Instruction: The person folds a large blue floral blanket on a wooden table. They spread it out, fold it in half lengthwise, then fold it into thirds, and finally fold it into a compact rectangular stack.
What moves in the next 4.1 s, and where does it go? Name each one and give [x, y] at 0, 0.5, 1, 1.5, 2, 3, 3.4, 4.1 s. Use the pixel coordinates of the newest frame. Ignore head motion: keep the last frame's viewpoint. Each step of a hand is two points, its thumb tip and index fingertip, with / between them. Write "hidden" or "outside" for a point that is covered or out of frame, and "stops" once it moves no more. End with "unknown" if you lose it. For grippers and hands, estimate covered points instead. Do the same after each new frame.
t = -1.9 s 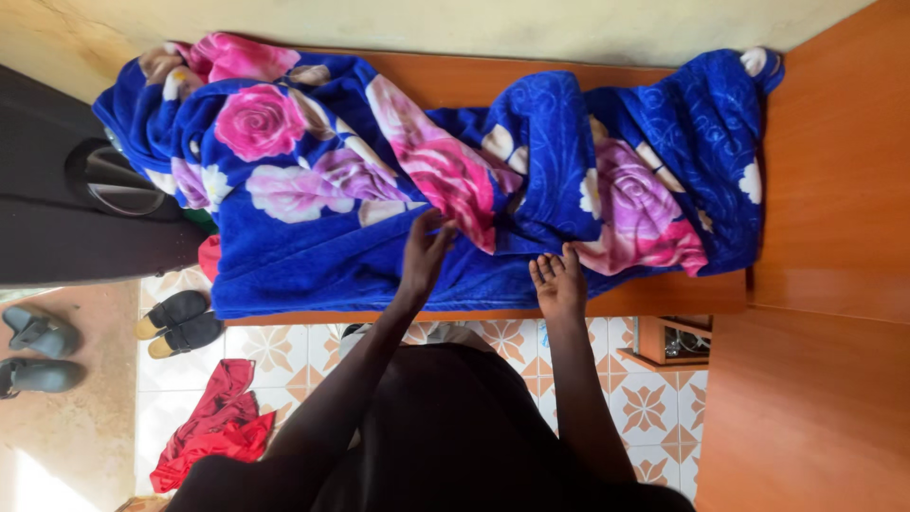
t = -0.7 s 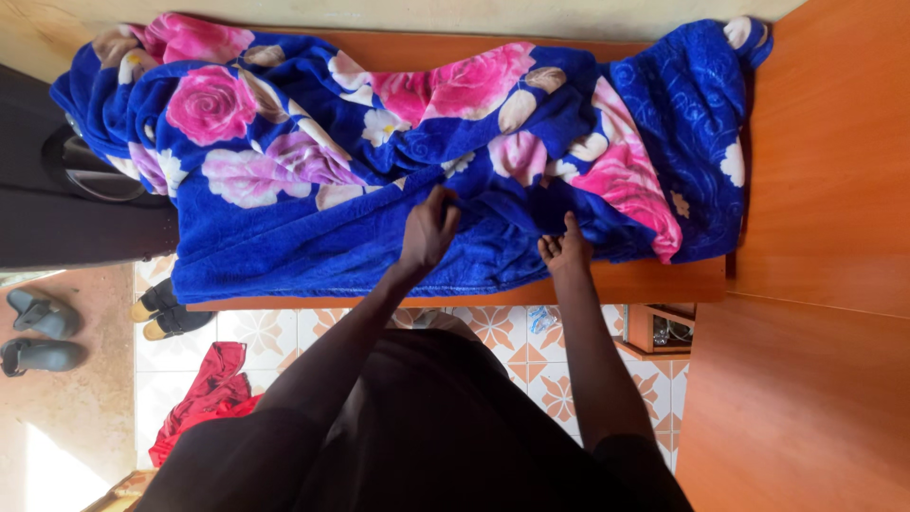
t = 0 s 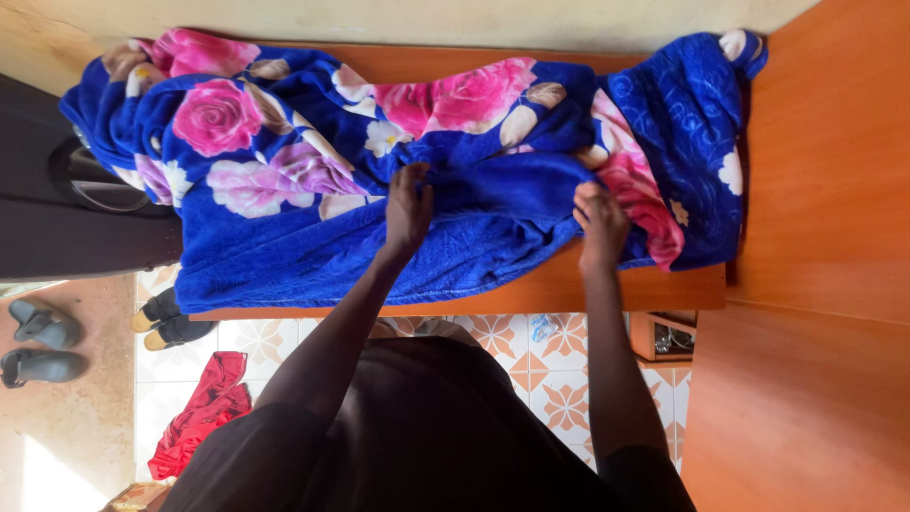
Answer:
blue floral blanket: [419, 164] [425, 181] [426, 182] [423, 174] [426, 182] [428, 196] [405, 204] [342, 204]
left hand: [429, 179]/[429, 161] [493, 302]/[496, 273] [489, 281]/[493, 272] [462, 214]/[465, 195] [478, 305]/[492, 275] [476, 339]/[487, 311] [377, 288]/[377, 274] [178, 321]/[183, 324]
right hand: [591, 190]/[585, 185] [612, 265]/[634, 240] [620, 297]/[618, 282] [589, 206]/[587, 219] [623, 267]/[625, 274] [669, 272]/[689, 292] [466, 269]/[495, 238] [241, 327]/[235, 313]

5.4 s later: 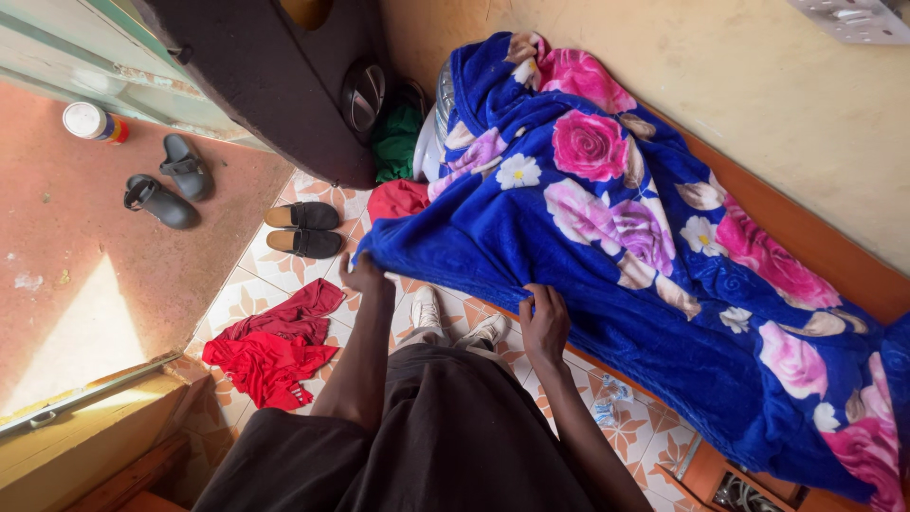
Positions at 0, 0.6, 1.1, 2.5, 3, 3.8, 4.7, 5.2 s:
blue floral blanket: [654, 270] [669, 269] [666, 261] [608, 187] [639, 207] [628, 181] [672, 238] [680, 276]
left hand: [368, 245]/[351, 244] [452, 253]/[448, 270] [364, 258]/[358, 250] [407, 9]/[393, 4] [513, 251]/[530, 211] [515, 249]/[528, 224] [515, 250]/[522, 227] [518, 253]/[528, 234]
right hand: [532, 295]/[531, 283] [516, 304]/[511, 294] [497, 314]/[494, 302] [469, 208]/[480, 209] [611, 101]/[614, 100] [656, 35]/[659, 31] [682, 88]/[688, 80] [633, 184]/[635, 176]

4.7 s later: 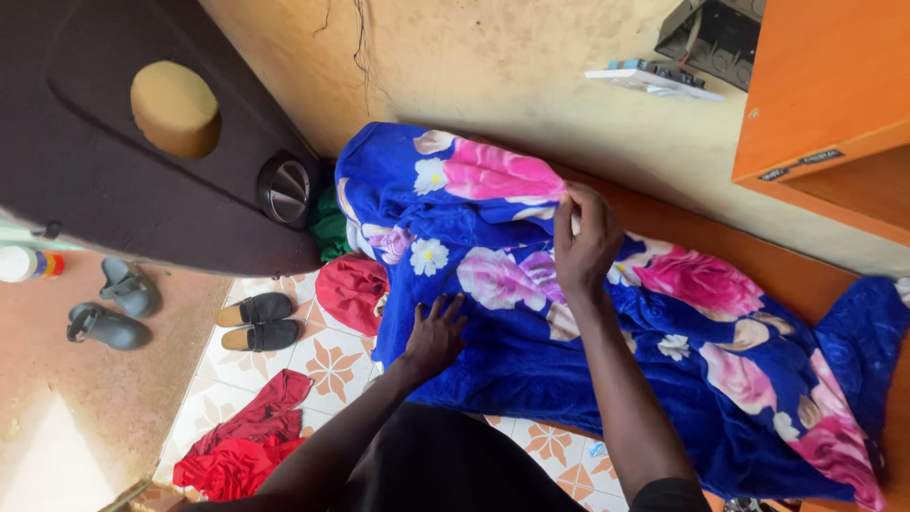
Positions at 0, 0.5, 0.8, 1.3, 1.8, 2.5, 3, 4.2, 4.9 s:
blue floral blanket: [597, 320] [615, 355] [618, 359] [619, 355] [622, 348] [587, 342] [613, 342] [670, 371] [694, 367]
left hand: [463, 343]/[464, 318] [466, 349]/[470, 327] [487, 275]/[466, 258] [404, 200]/[419, 194] [303, 369]/[344, 350] [299, 359]/[310, 337] [343, 345]/[357, 345] [488, 386]/[475, 368] [729, 464]/[739, 422]
right hand: [556, 203]/[559, 196] [541, 295]/[540, 288] [487, 350]/[490, 346] [503, 343]/[508, 334] [542, 325]/[555, 320] [608, 362]/[595, 356] [595, 360]/[588, 356] [584, 434]/[574, 428] outside

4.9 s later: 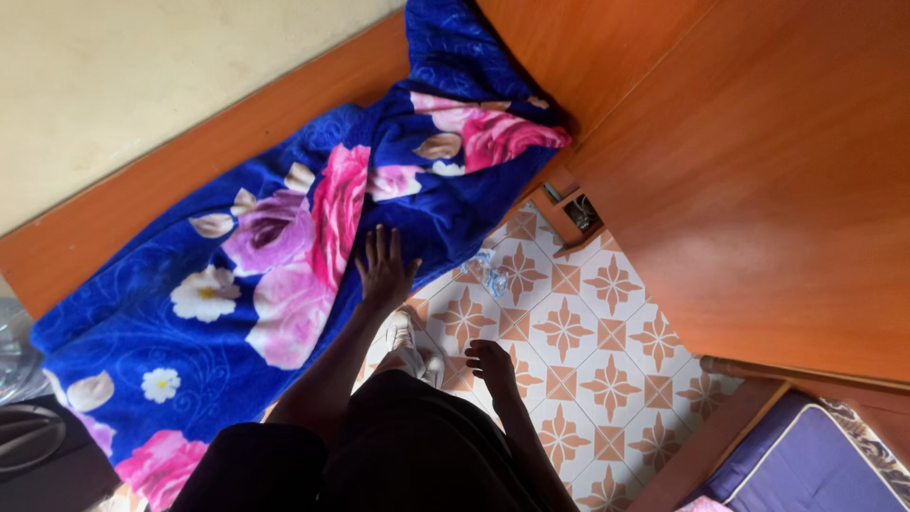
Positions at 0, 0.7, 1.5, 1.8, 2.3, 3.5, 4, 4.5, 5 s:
blue floral blanket: [313, 235] [319, 221] [352, 129] [359, 160] [357, 185] [326, 227] [338, 203] [358, 185] [334, 163]
left hand: [422, 260]/[396, 227] [348, 258]/[345, 251] [323, 74]/[293, 72] [389, 219]/[384, 194] [396, 232]/[383, 205] [342, 243]/[303, 225] [308, 241]/[261, 237] [409, 188]/[369, 176] [352, 167]/[317, 150]
right hand: [481, 346]/[472, 345] [468, 212]/[465, 213] [536, 3]/outside [549, 121]/[548, 119] [546, 135]/[550, 146] [426, 257]/[429, 265] [425, 173]/[424, 173] [507, 142]/[520, 106] [558, 138]/[591, 120]

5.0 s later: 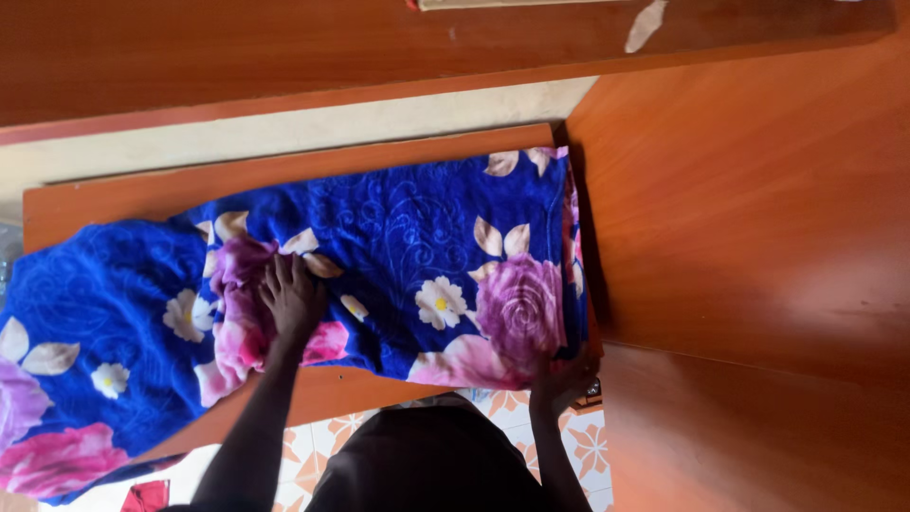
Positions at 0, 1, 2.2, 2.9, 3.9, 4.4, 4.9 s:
blue floral blanket: [299, 284] [326, 283] [338, 306] [321, 308] [360, 332] [370, 337] [321, 369]
left hand: [323, 283]/[296, 255] [497, 396]/[506, 359] [560, 386]/[579, 353] [491, 357]/[499, 337] [382, 355]/[341, 330] [416, 360]/[392, 328] [233, 476]/[234, 487]
right hand: [543, 343]/[586, 339] [557, 378]/[559, 386] [568, 375]/[557, 363] [613, 377]/[608, 372] [672, 341]/[673, 318] [672, 327]/[670, 317] [366, 377]/[375, 386]

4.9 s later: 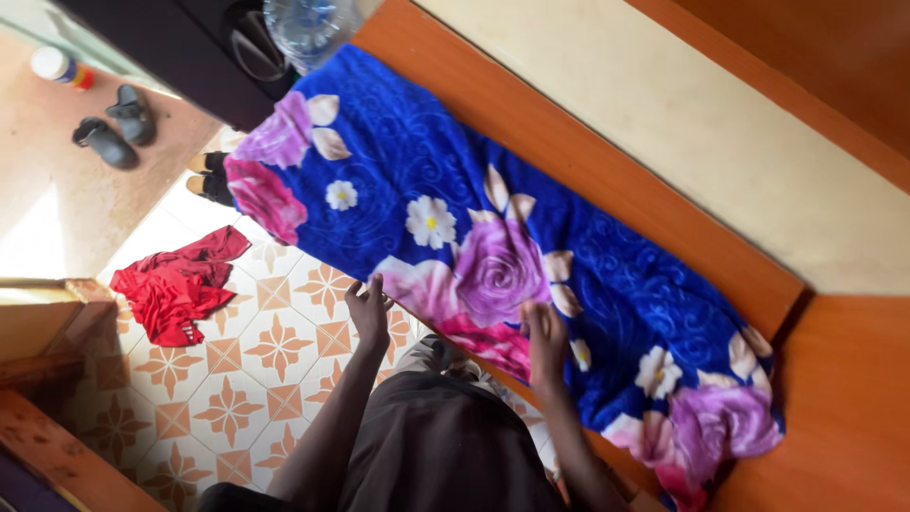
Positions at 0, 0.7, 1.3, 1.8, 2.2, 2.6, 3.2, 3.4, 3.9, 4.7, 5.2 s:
blue floral blanket: [498, 270] [469, 239] [477, 251] [495, 258] [511, 243] [493, 231] [506, 237] [512, 238] [512, 247] [517, 247] [529, 236]
left hand: [377, 275]/[360, 282] [306, 239]/[310, 233] [350, 240]/[355, 240] [335, 233]/[300, 252] [534, 285]/[524, 240] [470, 219]/[451, 179] [581, 312]/[581, 267] [585, 313]/[584, 270] [574, 316]/[579, 271] [576, 308]/[582, 265] [579, 311]/[589, 263]
right hand: [532, 309]/[523, 321] [542, 161]/[554, 164] [470, 342]/[483, 309] [503, 368]/[513, 347] [632, 400]/[680, 395] [577, 366]/[620, 357] [641, 426]/[652, 448] [654, 433]/[649, 448] [671, 437]/[697, 448] [771, 316]/[768, 315] [619, 328]/[655, 306]

